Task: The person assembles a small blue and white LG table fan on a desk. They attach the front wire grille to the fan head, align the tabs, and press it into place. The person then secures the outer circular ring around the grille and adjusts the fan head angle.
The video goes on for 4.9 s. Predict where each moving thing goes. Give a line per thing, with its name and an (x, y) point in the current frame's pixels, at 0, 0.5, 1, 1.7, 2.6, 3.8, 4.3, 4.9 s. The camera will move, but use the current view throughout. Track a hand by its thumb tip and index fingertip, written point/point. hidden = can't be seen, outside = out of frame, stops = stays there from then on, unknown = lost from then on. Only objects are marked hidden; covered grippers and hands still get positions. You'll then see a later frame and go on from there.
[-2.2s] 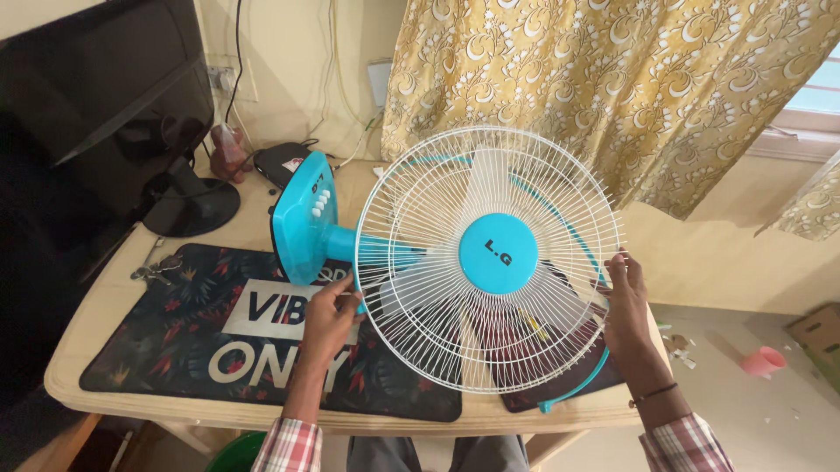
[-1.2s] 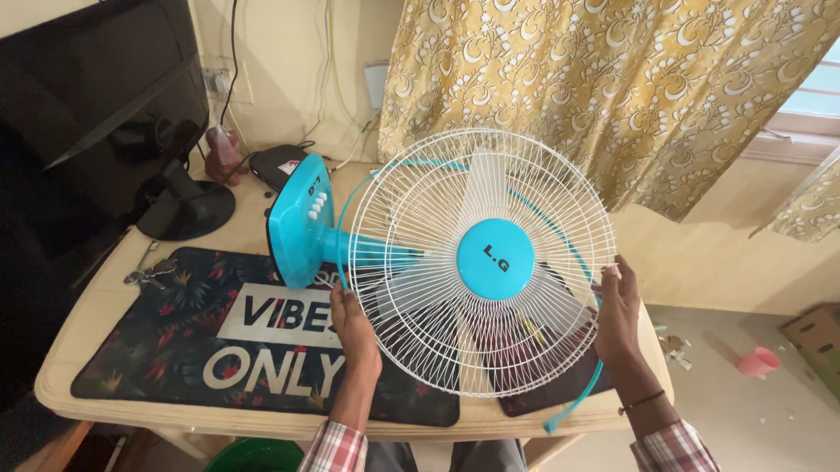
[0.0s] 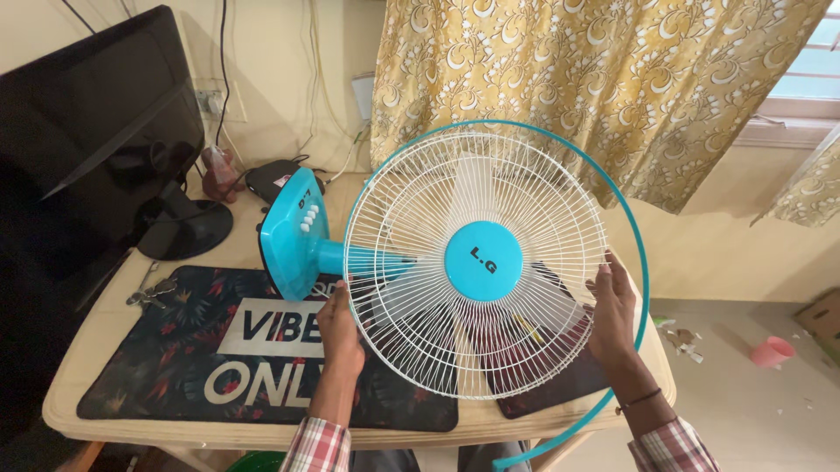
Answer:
white wire front grille with blue LG cap: (483, 261) (484, 260) (488, 260) (493, 262) (493, 264) (497, 274) (490, 259) (497, 261)
blue plastic grille ring: (604, 174) (608, 180) (601, 179) (600, 186) (594, 192) (567, 217) (581, 235) (558, 217)
left hand: (341, 286)/(360, 281) (343, 290)/(360, 286) (350, 293)/(358, 282) (350, 298)/(358, 282) (348, 300)/(360, 285) (346, 301)/(340, 301) (344, 294)/(331, 300) (342, 294)/(328, 307)
right hand: (603, 269)/(600, 251) (605, 267)/(601, 251) (609, 273)/(605, 257) (611, 276)/(605, 264) (610, 276)/(604, 264) (616, 255)/(654, 236) (488, 202)/(502, 174) (475, 100)/(480, 88)

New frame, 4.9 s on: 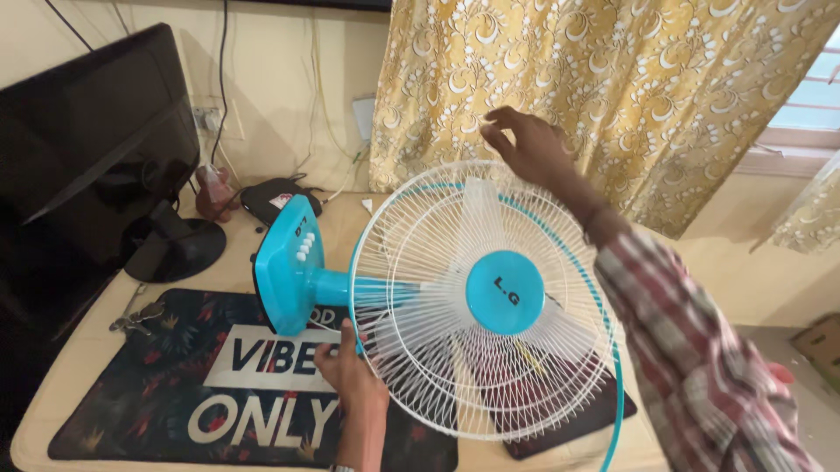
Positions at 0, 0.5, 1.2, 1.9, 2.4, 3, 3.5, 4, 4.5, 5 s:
blue plastic grille ring: (567, 249) (519, 201) (442, 167) (588, 198) (610, 224) (619, 240) (620, 248) (624, 261) (627, 289) (623, 300)
left hand: (345, 325)/(329, 336) (351, 324)/(336, 339) (350, 325)/(335, 339) (350, 325)/(333, 341) (347, 325)/(333, 342) (344, 326)/(342, 340) (345, 322)/(337, 342) (344, 322)/(344, 337) (344, 319)/(349, 333) (344, 316)/(352, 325)
right hand: (487, 132)/(491, 119) (427, 146)/(433, 171) (460, 160)/(457, 159) (506, 160)/(497, 162) (529, 167)/(519, 168) (548, 177)/(534, 174) (581, 199)/(571, 195) (598, 221)/(583, 216) (619, 264)/(603, 253) (621, 299)/(610, 288)

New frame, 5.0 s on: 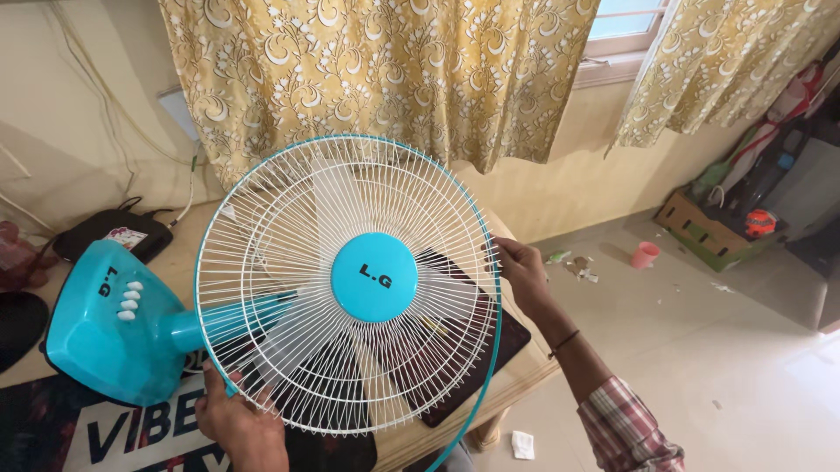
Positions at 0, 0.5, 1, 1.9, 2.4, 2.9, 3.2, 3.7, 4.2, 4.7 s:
white wire front grille with blue LG cap: (374, 277) (369, 275) (373, 275) (352, 239) (350, 232) (350, 239) (349, 240) (346, 234) (343, 236) (342, 228)
blue plastic grille ring: (493, 249) (489, 253) (491, 266) (482, 307) (474, 316) (454, 361) (447, 367) (436, 358) (448, 366) (451, 360)
blue and white table fan body: (219, 324) (219, 324) (216, 331) (216, 334) (217, 334) (213, 343) (213, 344) (208, 340) (205, 342) (209, 327)
left hand: (204, 369)/(221, 374) (196, 368)/(215, 374) (196, 365)/(217, 375) (187, 322)/(205, 319) (189, 315)/(202, 315) (189, 324)/(205, 321) (194, 325)/(207, 328) (197, 319)/(205, 340) (189, 317)/(205, 314) (188, 328)/(205, 326)
right hand: (495, 246)/(484, 238) (493, 267)/(486, 254) (494, 304)/(490, 290) (476, 336)/(492, 278) (467, 341)/(485, 304) (459, 366)/(459, 345) (451, 369)/(449, 353) (453, 356)/(442, 345) (456, 365)/(454, 349) (455, 365)/(460, 350)

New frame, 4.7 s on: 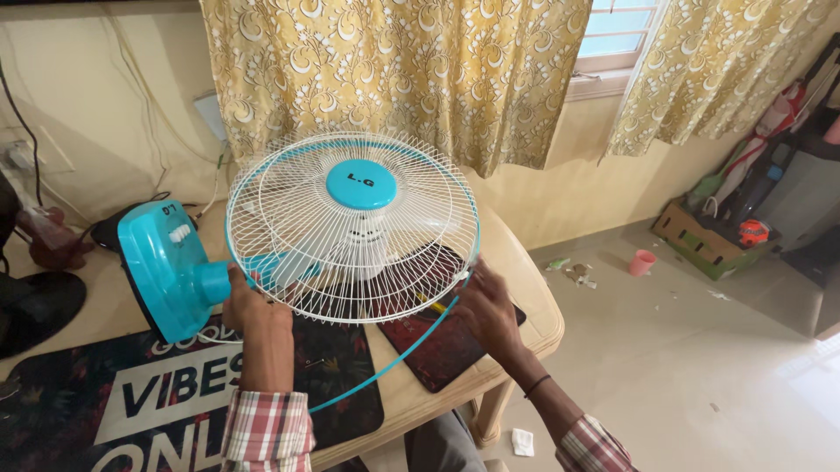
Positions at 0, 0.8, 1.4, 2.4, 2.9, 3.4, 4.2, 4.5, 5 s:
white wire front grille with blue LG cap: (360, 194) (372, 204) (364, 199) (366, 200) (369, 202) (369, 201) (368, 202) (369, 202) (378, 210)
blue plastic grille ring: (451, 304) (486, 158) (476, 158) (489, 187) (493, 201) (488, 204) (491, 205) (488, 202) (482, 271)
right hand: (454, 308)/(458, 292) (508, 192)/(499, 191) (509, 199)/(503, 183) (529, 240)/(524, 224) (519, 251)/(515, 232) (509, 247)/(504, 229) (520, 259)/(515, 241) (519, 252)/(515, 243) (453, 142)/(458, 134)

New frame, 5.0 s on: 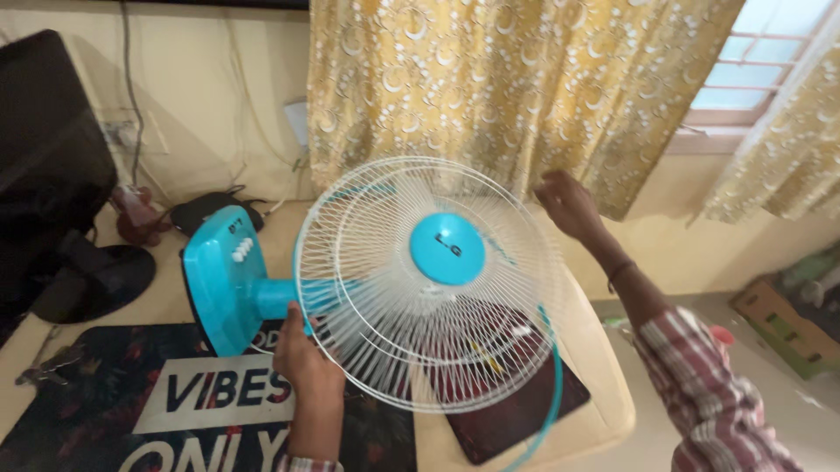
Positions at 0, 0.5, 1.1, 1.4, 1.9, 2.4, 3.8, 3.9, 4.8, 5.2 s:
white wire front grille with blue LG cap: (445, 254) (461, 276) (467, 278) (469, 280) (463, 267) (463, 266) (451, 258) (451, 258) (460, 273) (458, 278)
blue plastic grille ring: (554, 347) (505, 222) (465, 170) (481, 172) (442, 158) (438, 157) (371, 196) (370, 198) (385, 186) (384, 181)
left hand: (291, 306)/(301, 306) (289, 324)/(305, 329) (296, 327)/(312, 333) (296, 329)/(309, 331) (298, 321)/(313, 325) (294, 321)/(276, 329) (294, 324)/(308, 331) (293, 326)/(313, 328) (301, 339)/(320, 338) (299, 343)/(314, 337)
right hand: (537, 189)/(543, 181) (422, 151)/(413, 154) (383, 149)/(379, 152) (405, 159)/(393, 155) (386, 159)/(391, 167) (381, 142)/(386, 151) (371, 153)/(380, 150) (363, 149)/(381, 152) (377, 139)/(410, 158) (381, 146)/(391, 156)

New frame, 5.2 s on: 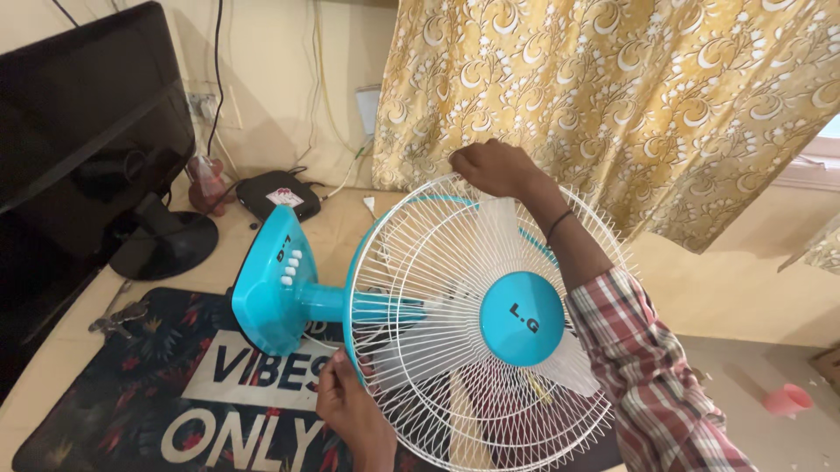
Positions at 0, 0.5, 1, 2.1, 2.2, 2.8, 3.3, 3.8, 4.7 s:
blue plastic grille ring: (453, 199) (412, 197) (613, 224) (639, 236) (641, 236) (647, 237) (650, 239) (650, 245) (659, 254)
left hand: (341, 359)/(357, 354) (340, 363)/(351, 349) (341, 359)/(359, 352) (337, 359)/(358, 357) (337, 361)/(355, 360) (360, 385)/(350, 366) (360, 396)/(344, 359) (326, 386)/(348, 363) (343, 372)/(348, 351)
right hand: (455, 161)/(463, 171) (433, 173)/(444, 187) (432, 169)/(438, 175) (451, 164)/(462, 176) (453, 160)/(462, 173) (457, 160)/(464, 171) (458, 155)/(464, 167) (461, 157)/(468, 175) (461, 159)/(469, 176)

